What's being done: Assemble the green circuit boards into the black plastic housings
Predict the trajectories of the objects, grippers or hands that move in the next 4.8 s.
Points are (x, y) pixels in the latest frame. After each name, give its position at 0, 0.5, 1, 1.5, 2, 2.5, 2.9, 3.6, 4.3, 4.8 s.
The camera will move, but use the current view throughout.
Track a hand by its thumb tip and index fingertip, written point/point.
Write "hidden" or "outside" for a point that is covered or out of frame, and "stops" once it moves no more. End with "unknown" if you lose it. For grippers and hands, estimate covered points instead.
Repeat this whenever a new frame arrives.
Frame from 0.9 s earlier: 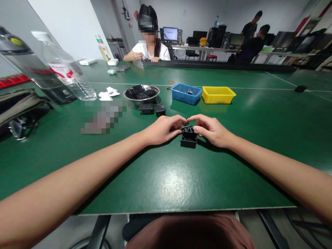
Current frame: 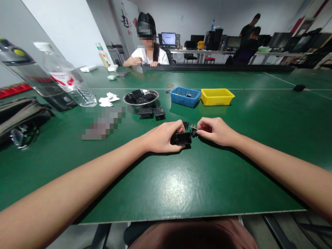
black plastic SPD housing: (183, 139) (182, 135) (180, 134) (182, 131) (181, 128) (182, 130) (186, 132) (189, 133) (188, 133) (192, 134)
green circuit board: (194, 130) (194, 130) (192, 127) (193, 126) (192, 128) (190, 123) stops
left hand: (183, 146)/(179, 136) (182, 144)/(183, 134) (185, 149)/(184, 131) (183, 140)/(186, 124) (182, 136)/(187, 122) (184, 138)/(191, 120) (183, 141)/(196, 118) (187, 142)/(192, 128) (184, 138)/(188, 129) (187, 136)/(183, 131)
right hand: (196, 132)/(200, 132) (197, 133)/(199, 132) (196, 130)/(191, 121) (197, 129)/(188, 120) (195, 132)/(190, 125) (184, 137)/(185, 137) (186, 140)/(191, 125) (189, 143)/(189, 127) (192, 129)/(196, 130) (192, 139)/(188, 123)

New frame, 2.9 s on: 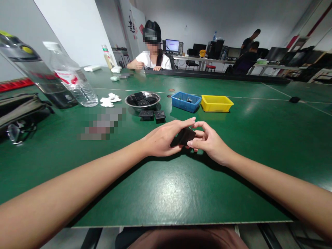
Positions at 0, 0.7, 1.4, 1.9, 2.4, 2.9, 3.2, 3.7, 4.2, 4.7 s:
left hand: (183, 145)/(196, 123) (187, 147)/(192, 133) (184, 143)/(188, 134) (186, 140)/(183, 135) (189, 150)/(189, 128) (180, 141)/(187, 129) (181, 141)/(187, 130) stops
right hand: (186, 144)/(191, 130) (189, 148)/(189, 132) (192, 134)/(196, 135) (191, 144)/(188, 128) (190, 139)/(194, 132) (191, 136)/(190, 133) (191, 136)/(190, 131) (191, 136)/(190, 131) (191, 136)/(190, 131) (194, 133)/(194, 129)

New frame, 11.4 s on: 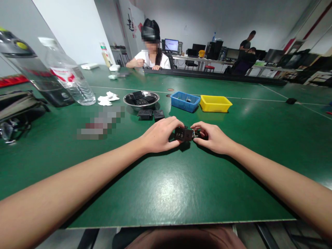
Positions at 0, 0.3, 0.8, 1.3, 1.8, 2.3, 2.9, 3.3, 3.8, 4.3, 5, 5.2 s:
right hand: (195, 139)/(191, 131) (195, 139)/(191, 131) (195, 138)/(191, 131) (195, 138)/(191, 131) (194, 134)/(193, 131) (198, 131)/(196, 133) (199, 130)/(196, 132) (199, 131)/(196, 132) (199, 130)/(196, 130) (198, 131)/(196, 130) (199, 129)/(198, 132) (198, 130)/(199, 133)

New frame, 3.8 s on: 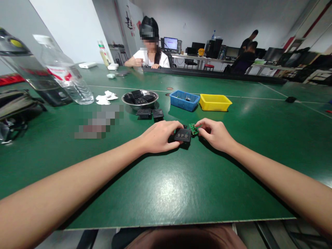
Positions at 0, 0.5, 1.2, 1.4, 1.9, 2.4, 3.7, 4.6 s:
right hand: (198, 130)/(195, 129) (198, 130)/(196, 129) (198, 128)/(198, 131) (198, 129)/(199, 133) (197, 130)/(196, 132) (197, 131)/(196, 133) (197, 130)/(199, 135) (199, 128)/(200, 138)

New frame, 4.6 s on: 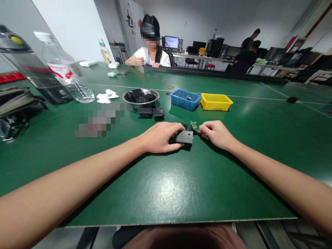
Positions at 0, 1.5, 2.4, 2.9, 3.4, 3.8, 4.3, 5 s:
black plastic SPD housing: (185, 137) (186, 137) (187, 135) (184, 134) (185, 137) (186, 136) (186, 134) (188, 130)
right hand: (199, 127)/(201, 137) (193, 143)/(188, 133) (192, 142)/(189, 131) (192, 143)/(188, 131) (190, 148)/(186, 131) (189, 146)/(186, 131) (190, 142)/(194, 141) (192, 137)/(193, 141)

